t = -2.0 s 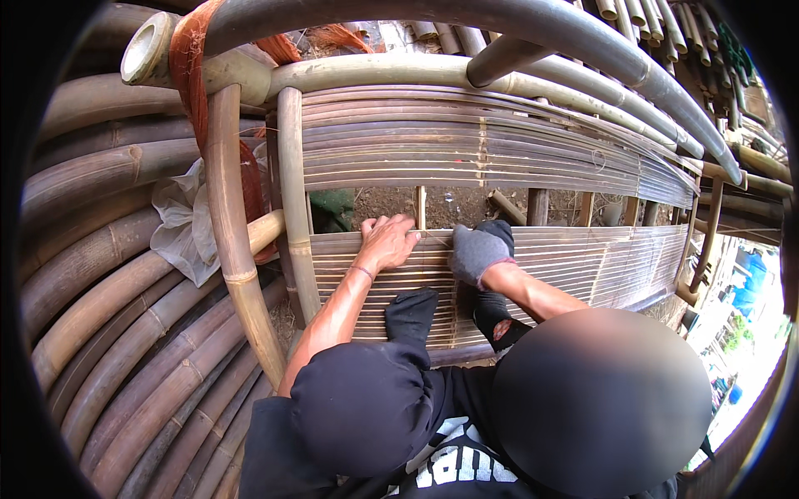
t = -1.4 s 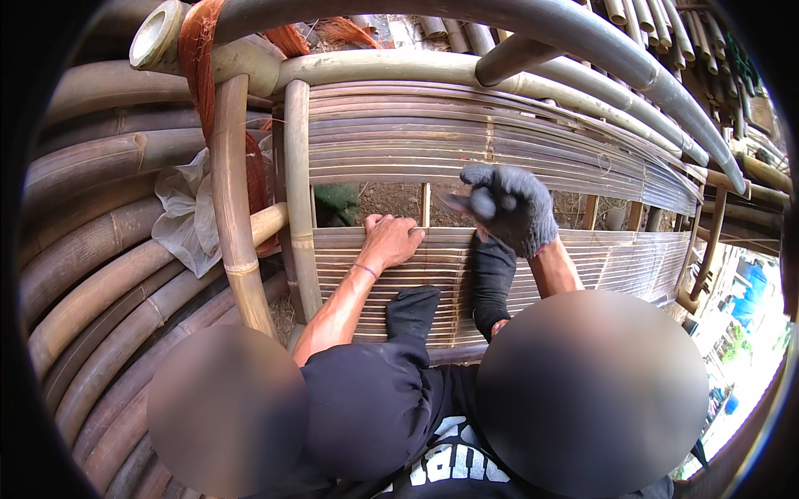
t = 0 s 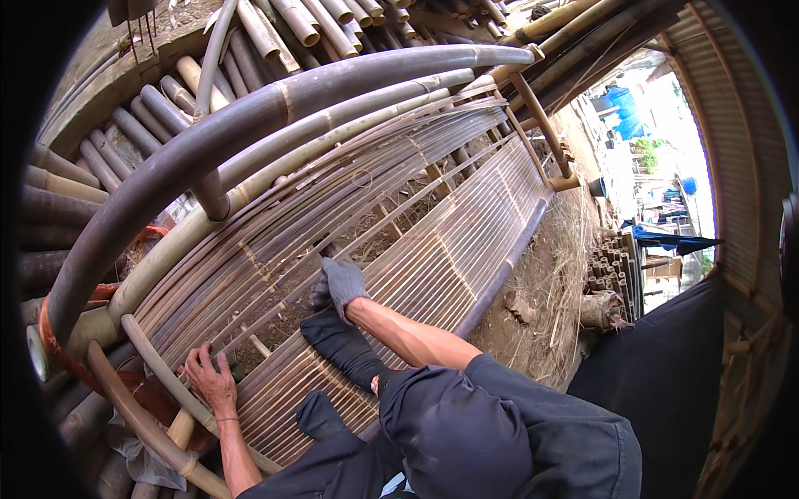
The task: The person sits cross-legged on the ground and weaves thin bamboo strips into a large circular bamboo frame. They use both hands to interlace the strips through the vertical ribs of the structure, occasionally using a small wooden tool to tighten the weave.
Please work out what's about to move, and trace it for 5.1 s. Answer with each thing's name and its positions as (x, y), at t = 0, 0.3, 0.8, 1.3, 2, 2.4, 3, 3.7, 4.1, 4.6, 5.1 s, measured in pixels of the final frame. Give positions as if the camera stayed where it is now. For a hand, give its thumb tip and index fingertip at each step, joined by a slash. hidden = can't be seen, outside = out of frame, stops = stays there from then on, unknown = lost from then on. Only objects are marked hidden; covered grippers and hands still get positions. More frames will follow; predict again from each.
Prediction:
long thin bamboo slat: (343, 253) (353, 275) (329, 293) (335, 286) (333, 288) (333, 288) (333, 288) (344, 283) (352, 273) stops
thin brown binding strand: hidden hidden (373, 301) (355, 227) (277, 335) (336, 344) (363, 324) (298, 346) (320, 337) (319, 323) (427, 301)
left hand: (218, 355)/(204, 345) (239, 363)/(234, 359) (261, 360)/(259, 361) (272, 347)/(264, 349) (260, 345)/(259, 343) (262, 361)/(268, 360) (263, 352)/(259, 350) (271, 355)/(267, 347) (271, 353)/(270, 350) (270, 353)/(269, 349) (261, 353)/(257, 346)
right hand: (325, 256)/(324, 268) (345, 270)/(343, 280) (397, 278)/(408, 279) (446, 80)/(430, 83) (272, 338)/(269, 333) (361, 346)/(360, 342) (551, 281)/(557, 272) (275, 351)/(282, 346) (293, 344)/(309, 335) (309, 339)/(326, 337) (558, 332)/(559, 332)

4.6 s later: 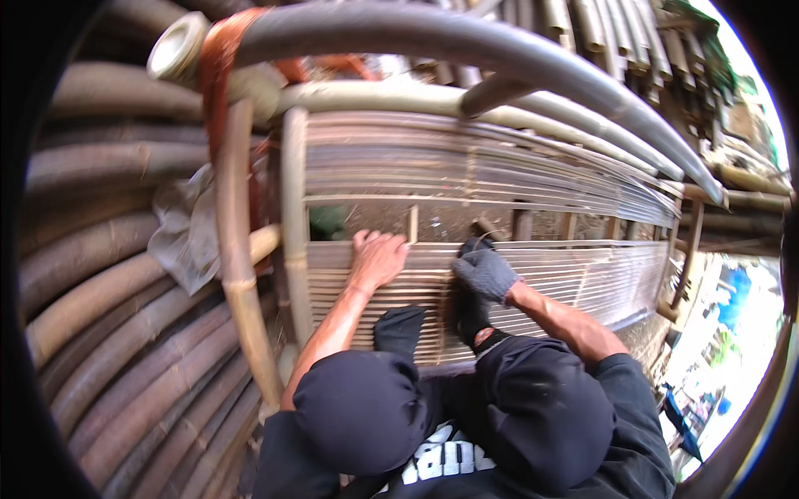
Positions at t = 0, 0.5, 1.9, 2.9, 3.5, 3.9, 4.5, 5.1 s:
thin brown binding strand: (457, 257) (545, 310) hidden hidden hidden hidden hidden hidden
thin brown binding strand: hidden hidden (570, 253) (576, 239) (581, 249) (591, 282) (568, 248) (580, 248)
left hand: (404, 247)/(402, 243) (394, 241)/(391, 232) (553, 236)/(546, 219) (539, 232)/(531, 224) (569, 243)/(563, 246) (550, 225)/(534, 220) (552, 218)/(543, 231) (550, 246)/(541, 246)
right hand: (460, 264)/(467, 274) (581, 413)/(580, 413) (567, 275)/(563, 271) (607, 237)/(605, 239) (577, 253)/(575, 244) (644, 370)/(640, 370) (566, 258)/(569, 255) (596, 249)/(584, 247)

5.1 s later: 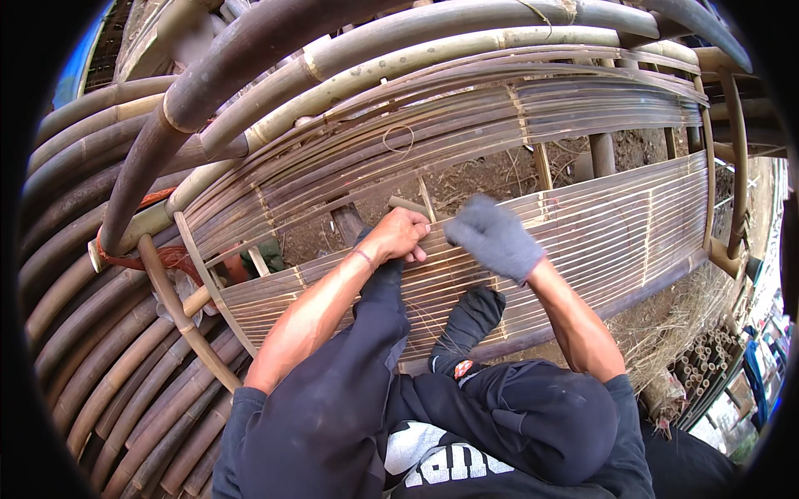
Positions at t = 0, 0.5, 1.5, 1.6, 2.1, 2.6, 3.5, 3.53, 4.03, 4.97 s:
thin brown binding strand: (439, 228) (433, 255) (425, 263) (426, 267) (447, 254) (526, 300) (541, 308) stops
thin brown binding strand: hidden hidden (603, 206) (603, 206) (603, 206) (584, 203) (544, 199) (537, 197) (516, 189) (521, 193)
left hand: (429, 227)/(429, 226) (426, 232)/(426, 229) (414, 216)/(407, 216) (413, 233)/(405, 226) (423, 233)/(416, 227) (547, 116)/(540, 108) (557, 190)/(556, 179) (538, 178)/(539, 171) (524, 182)/(522, 177) (532, 183)/(526, 188)
right hand: (458, 227)/(454, 223) (447, 290)/(456, 293) (463, 301)/(466, 309) (464, 300)/(469, 308) (472, 297)/(474, 300) (611, 336)/(612, 339) (662, 242)/(652, 230) (683, 220)/(673, 211) (534, 186)/(532, 185) (544, 198)/(545, 168)

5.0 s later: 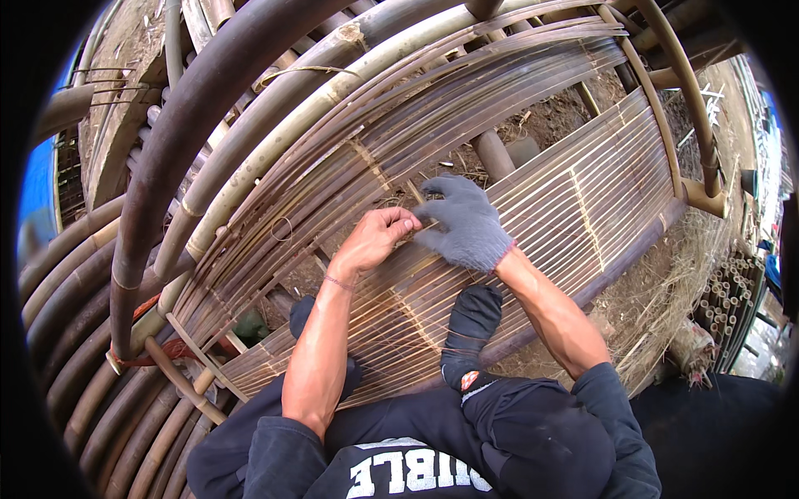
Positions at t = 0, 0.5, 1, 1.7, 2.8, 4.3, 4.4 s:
thin brown binding strand: (418, 230) (447, 235) (476, 281) (465, 236) (452, 206) (455, 215) (451, 213)
left hand: (414, 222)/(416, 226) (427, 220)/(430, 224) (405, 195)/(402, 192) (427, 229)/(424, 229) (447, 254)/(427, 219) (453, 259)/(429, 225) (451, 256)/(428, 226)
right hand: (426, 235)/(419, 204) (478, 262)/(472, 250) (714, 471)/(715, 468) (500, 251)/(508, 229) (487, 121)/(453, 149) (500, 202)/(498, 218) (504, 186)/(498, 204)

